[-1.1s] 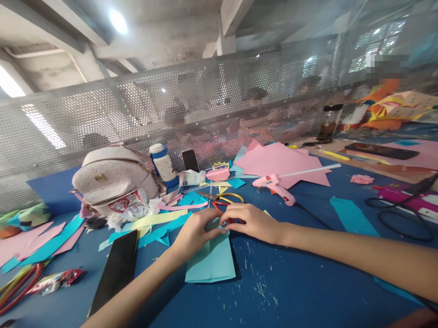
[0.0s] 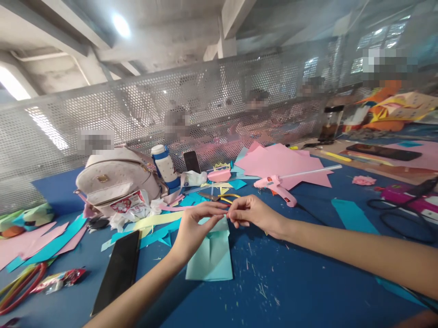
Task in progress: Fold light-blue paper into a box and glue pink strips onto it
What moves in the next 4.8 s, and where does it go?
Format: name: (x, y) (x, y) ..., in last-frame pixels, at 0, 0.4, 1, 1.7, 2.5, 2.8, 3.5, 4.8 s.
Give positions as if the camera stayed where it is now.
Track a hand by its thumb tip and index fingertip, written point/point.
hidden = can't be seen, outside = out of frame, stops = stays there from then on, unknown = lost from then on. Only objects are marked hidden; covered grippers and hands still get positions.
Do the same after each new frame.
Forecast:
light-blue folded paper: (211, 251) (230, 240) (202, 242) (204, 249) stops
left hand: (224, 215)/(228, 217) (224, 236)/(225, 207) (210, 226)/(222, 203) (211, 198)/(214, 220) (257, 247)/(255, 246) (252, 239)/(249, 246) (250, 242)/(253, 230) (234, 221)/(234, 220)
right hand: (225, 214)/(229, 220) (231, 199)/(235, 199) (233, 195)/(238, 197) (228, 213)/(227, 209) (226, 233)/(229, 232) (227, 229)/(229, 231) (228, 235)/(231, 227) (230, 217)/(227, 217)

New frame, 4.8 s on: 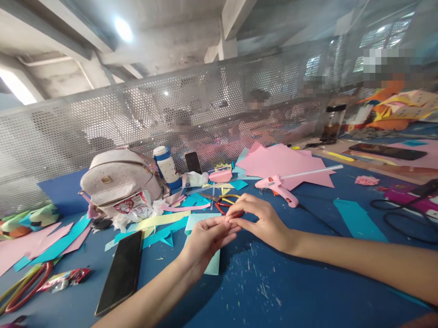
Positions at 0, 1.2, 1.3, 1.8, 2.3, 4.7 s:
left hand: (235, 221)/(235, 221) (241, 226)/(236, 232) (240, 225)/(229, 233) (240, 226)/(228, 233) (235, 219)/(228, 237) (186, 285)/(204, 289)
right hand: (231, 218)/(228, 218) (239, 223)/(220, 208) (239, 224)/(219, 209) (237, 223)/(219, 209) (236, 222)/(219, 210) (220, 237)/(208, 222)

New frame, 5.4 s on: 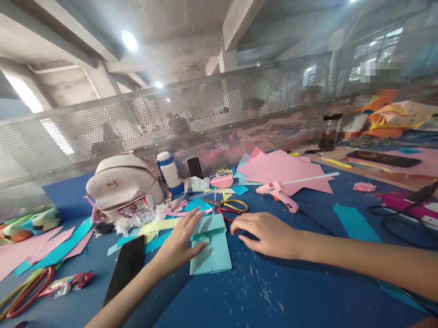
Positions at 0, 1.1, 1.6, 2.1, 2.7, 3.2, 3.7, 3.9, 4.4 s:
light-blue folded paper: (210, 244) (224, 251) (225, 252) (227, 254) (227, 254) (228, 256) (241, 254) (241, 249) (241, 248)
pink hot glue gun: (276, 190) hidden hidden (287, 223) (284, 232) (296, 263) (272, 283) (269, 274) (277, 253)
left hand: (205, 241)/(207, 213) (207, 243)/(213, 223) (207, 246)/(217, 245) (211, 246)/(216, 246) (215, 252)/(222, 250) (226, 248)/(234, 251) (229, 233)/(238, 229) (231, 234)/(242, 227) (237, 235)/(242, 212)

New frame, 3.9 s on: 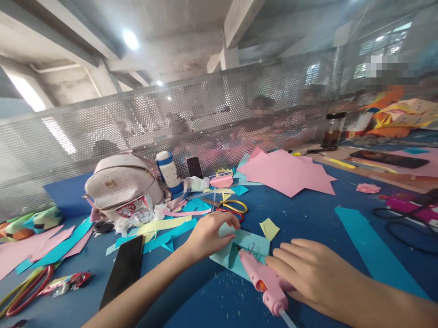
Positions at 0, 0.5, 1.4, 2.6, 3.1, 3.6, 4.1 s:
light-blue folded paper: (238, 252) (239, 251) (231, 251) (228, 270) stops
pink hot glue gun: (265, 281) (275, 259) (299, 259) (264, 277) (262, 276) (260, 278) (260, 281)
left hand: (229, 235)/(240, 229) (235, 237)/(240, 214) (224, 234)/(230, 232) (229, 243)/(222, 251) stops
right hand: (278, 267)/(277, 275) (279, 262)/(289, 267) (297, 263)/(303, 269) (271, 280)/(277, 267) (267, 276)/(276, 265) (264, 281)/(275, 266) (265, 277)/(275, 267)

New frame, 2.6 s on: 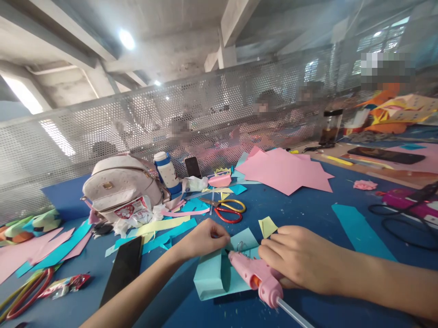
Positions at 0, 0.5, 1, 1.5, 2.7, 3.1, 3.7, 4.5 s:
light-blue folded paper: (226, 269) (224, 269) (223, 268) (224, 269) (229, 254) (230, 251) (225, 254) (219, 247)
pink hot glue gun: (259, 276) (256, 275) (255, 277) (256, 280) (291, 217) (281, 185) (278, 191) (278, 192)
left hand: (227, 242)/(219, 251) (226, 243)/(217, 250) (224, 243)/(216, 250) (224, 243)/(216, 249) (221, 231)/(226, 239) (252, 283)/(252, 261) (219, 269)/(219, 269) (231, 286)/(237, 262)
right hand: (266, 279)/(274, 266) (263, 275)/(272, 263) (259, 280)/(272, 265) (262, 275)/(272, 265) (290, 220)/(298, 227) (278, 188)/(282, 203) (285, 199)/(292, 206) (255, 230)/(248, 234)

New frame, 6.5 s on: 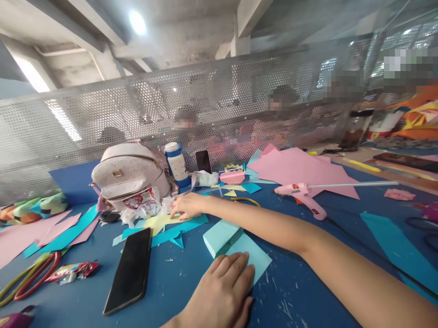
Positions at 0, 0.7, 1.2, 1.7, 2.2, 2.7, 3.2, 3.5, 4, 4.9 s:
small pink paper box: (232, 177) (232, 177) (232, 177) (229, 178) (219, 171) (213, 176) (208, 180) stops
left hand: (253, 300)/(256, 268) (247, 296)/(259, 271) (244, 295)/(258, 271) unknown
right hand: (178, 221)/(173, 216) (217, 191)/(217, 185) (224, 176)/(225, 169) (225, 172)/(226, 166) (216, 154)/(217, 151) unknown

